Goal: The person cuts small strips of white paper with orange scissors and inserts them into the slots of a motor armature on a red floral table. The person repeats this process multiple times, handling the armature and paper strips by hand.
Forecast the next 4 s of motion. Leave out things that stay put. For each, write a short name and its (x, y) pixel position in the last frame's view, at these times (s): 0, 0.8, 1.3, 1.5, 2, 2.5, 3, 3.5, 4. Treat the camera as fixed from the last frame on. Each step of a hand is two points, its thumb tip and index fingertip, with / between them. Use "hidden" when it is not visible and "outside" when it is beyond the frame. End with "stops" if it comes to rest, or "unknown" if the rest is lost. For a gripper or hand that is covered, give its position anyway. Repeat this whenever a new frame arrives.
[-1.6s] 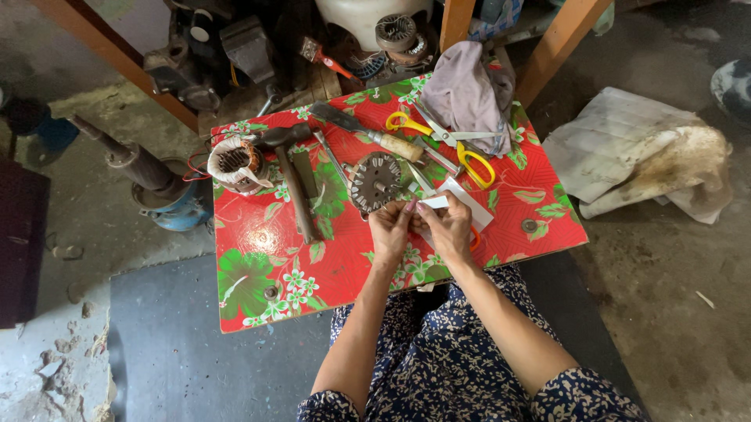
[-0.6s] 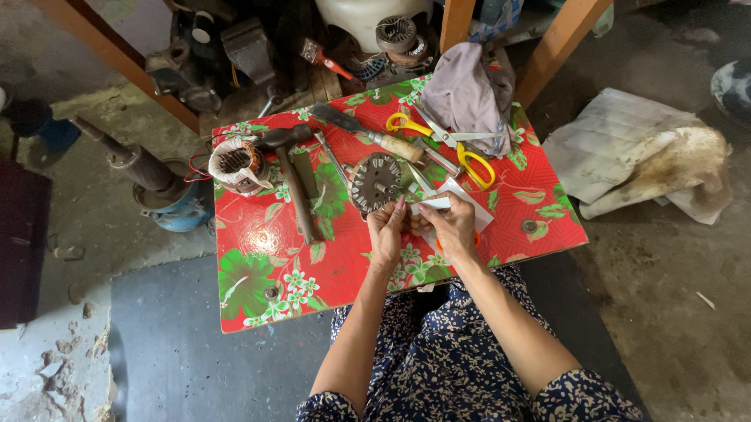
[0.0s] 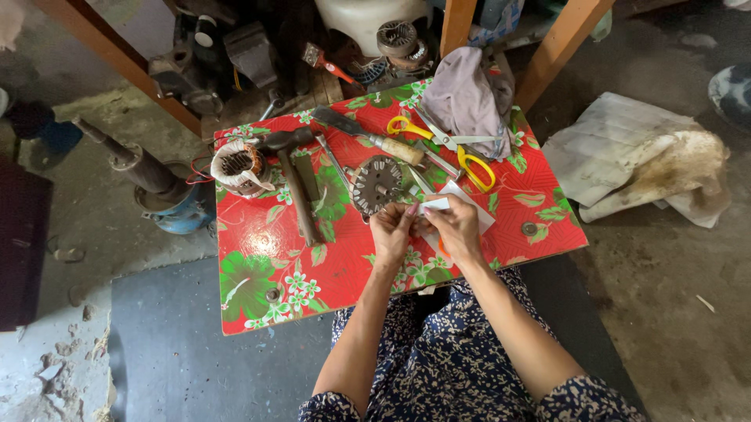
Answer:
orange-handled scissors: (441, 227) (449, 232) (468, 260) (466, 260) (453, 248) (446, 241) stops
right hand: (428, 209)/(428, 200) (448, 248)/(454, 227) (482, 276)/(472, 267) (479, 269)/(469, 273) (464, 259)/(453, 259) (457, 259)/(448, 257) stops

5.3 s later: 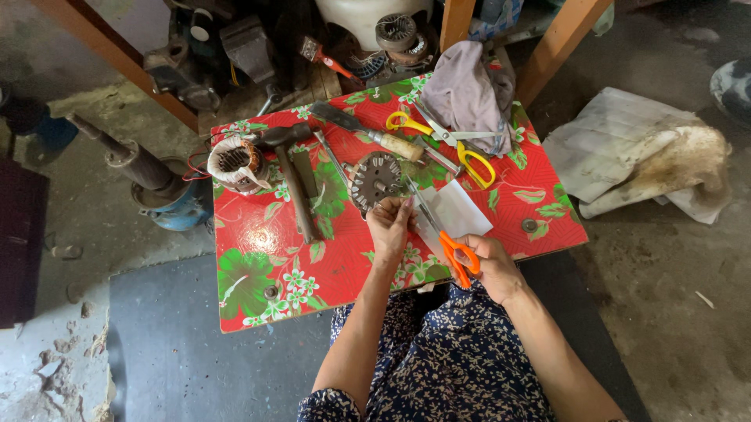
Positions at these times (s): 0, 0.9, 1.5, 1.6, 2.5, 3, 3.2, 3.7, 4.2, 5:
orange-handled scissors: (445, 237) (445, 237) (448, 242) (448, 243) (449, 213) stops
left hand: (410, 199)/(411, 207) (410, 200)/(411, 206) (411, 200)/(413, 207) (412, 199)/(414, 208) (410, 201)/(414, 200) (413, 201)/(417, 200) (417, 203)/(419, 205) (416, 200)/(418, 206) (412, 199)/(417, 207) (417, 204)/(411, 187)
right hand: (457, 250)/(447, 252) (458, 250)/(448, 254) (455, 262)/(450, 251) (455, 262)/(450, 251) (426, 195)/(424, 191) (436, 194)/(434, 192) (432, 203)/(427, 198) (430, 205)/(430, 202) (428, 213)/(425, 207) (426, 214)/(427, 210)

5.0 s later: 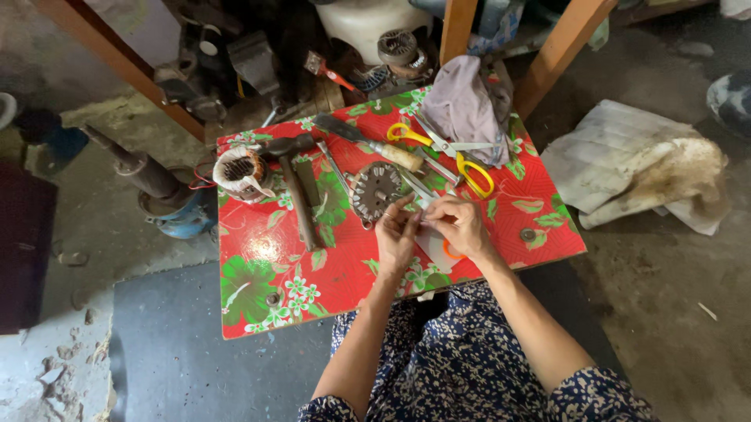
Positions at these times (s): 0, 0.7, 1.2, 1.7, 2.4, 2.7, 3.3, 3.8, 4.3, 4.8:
small white paper piece: (421, 216) (399, 209) (389, 208) (389, 211) (374, 176) (375, 174) (376, 173) hidden hidden hidden
left hand: (420, 213)/(414, 196) (395, 211)/(395, 205) (386, 209)/(389, 207) (384, 210)/(386, 209) (379, 204)/(339, 179) (374, 198)/(356, 187) (376, 201)/(358, 190) stops
right hand: (429, 223)/(430, 219) (404, 213)/(404, 210) (395, 219)/(392, 208) (388, 221)/(388, 218) (381, 172)/(381, 170) (383, 174)/(382, 172) (381, 174)/(384, 174) (381, 173)/(382, 173) (380, 174)/(384, 176) (373, 173)/(379, 175)

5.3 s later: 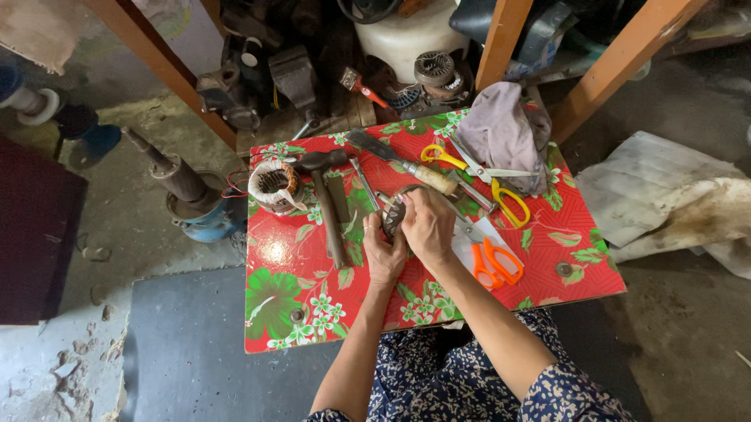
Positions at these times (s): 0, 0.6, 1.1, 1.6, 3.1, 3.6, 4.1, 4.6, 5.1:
left hand: (398, 227)/(389, 214) (403, 222)/(390, 215) (401, 224)/(388, 218) (400, 223)/(386, 215) (401, 224)/(389, 218) (402, 222)/(389, 214) (402, 222)/(390, 216) (403, 218)/(390, 201) (407, 209)/(398, 199)
right hand: (408, 198)/(411, 199) (416, 193)/(409, 183) (404, 201)/(396, 190) (402, 203)/(396, 192) (403, 204)/(394, 171) (402, 206)/(391, 171) (412, 189)/(415, 164) (427, 223)/(431, 205) (429, 219)/(433, 200)

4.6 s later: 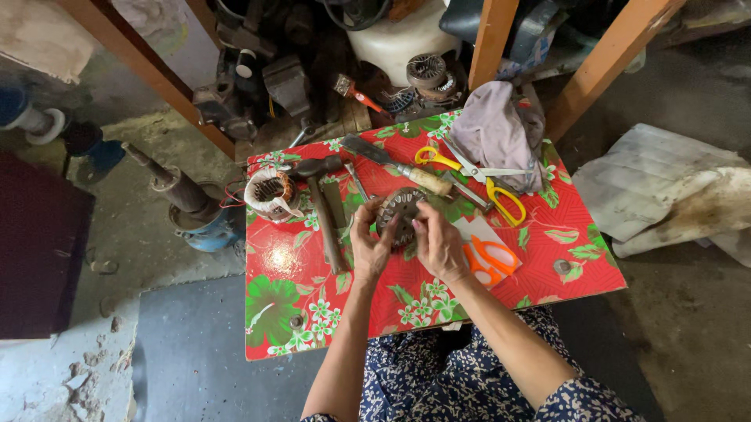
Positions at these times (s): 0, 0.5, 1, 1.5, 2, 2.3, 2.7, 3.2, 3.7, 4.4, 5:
small white paper piece: hidden hidden hidden hidden hidden hidden (454, 192) (479, 209) (496, 212) (481, 209) (480, 210)
left hand: (396, 217)/(382, 201) (399, 208)/(390, 198) (401, 205)/(393, 195) (398, 206)/(391, 192) (398, 208)/(391, 193) (399, 207)/(391, 194) (398, 205)/(375, 187) (449, 256)/(445, 241) (448, 244)/(447, 229) (455, 236)/(451, 216) (464, 227)/(459, 216)
right hand: (419, 222)/(422, 204) (421, 218)/(425, 199) (421, 217)/(422, 202) (416, 212)/(420, 197) (406, 197)/(406, 195) (404, 194)/(408, 195) (461, 192)/(466, 193) (485, 210)/(482, 205) (504, 208)/(501, 204) (489, 221)/(489, 209) (491, 223)/(489, 212)

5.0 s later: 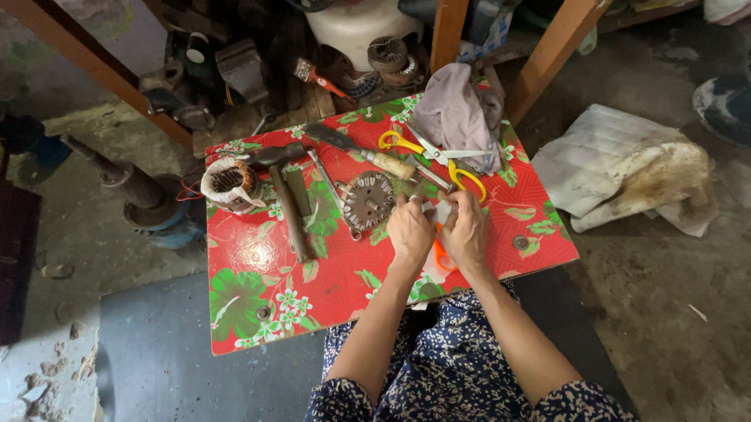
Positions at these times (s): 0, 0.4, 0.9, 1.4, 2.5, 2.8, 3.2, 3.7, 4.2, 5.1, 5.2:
white paper strip: (422, 210) (422, 210) (422, 210) (422, 210) (422, 210) (418, 214) (422, 213) (415, 216) (413, 222) stops
left hand: (430, 213)/(425, 203) (427, 207)/(421, 202) (426, 205)/(422, 203) (426, 203)/(423, 207) (427, 233)/(418, 221) (429, 240)/(419, 223) (418, 234)/(408, 208) (414, 223)/(412, 219) (414, 231)/(412, 222) (405, 222)/(410, 225) (405, 221)/(409, 224)
right hand: (454, 208)/(452, 197) (450, 212)/(449, 203) (449, 215)/(447, 206) (447, 214)/(445, 206) (434, 209)/(437, 202) (424, 212)/(436, 203) (430, 209)/(433, 205) (421, 208)/(425, 203) (420, 218)/(423, 207) (415, 223)/(419, 207) (412, 223)/(417, 208)

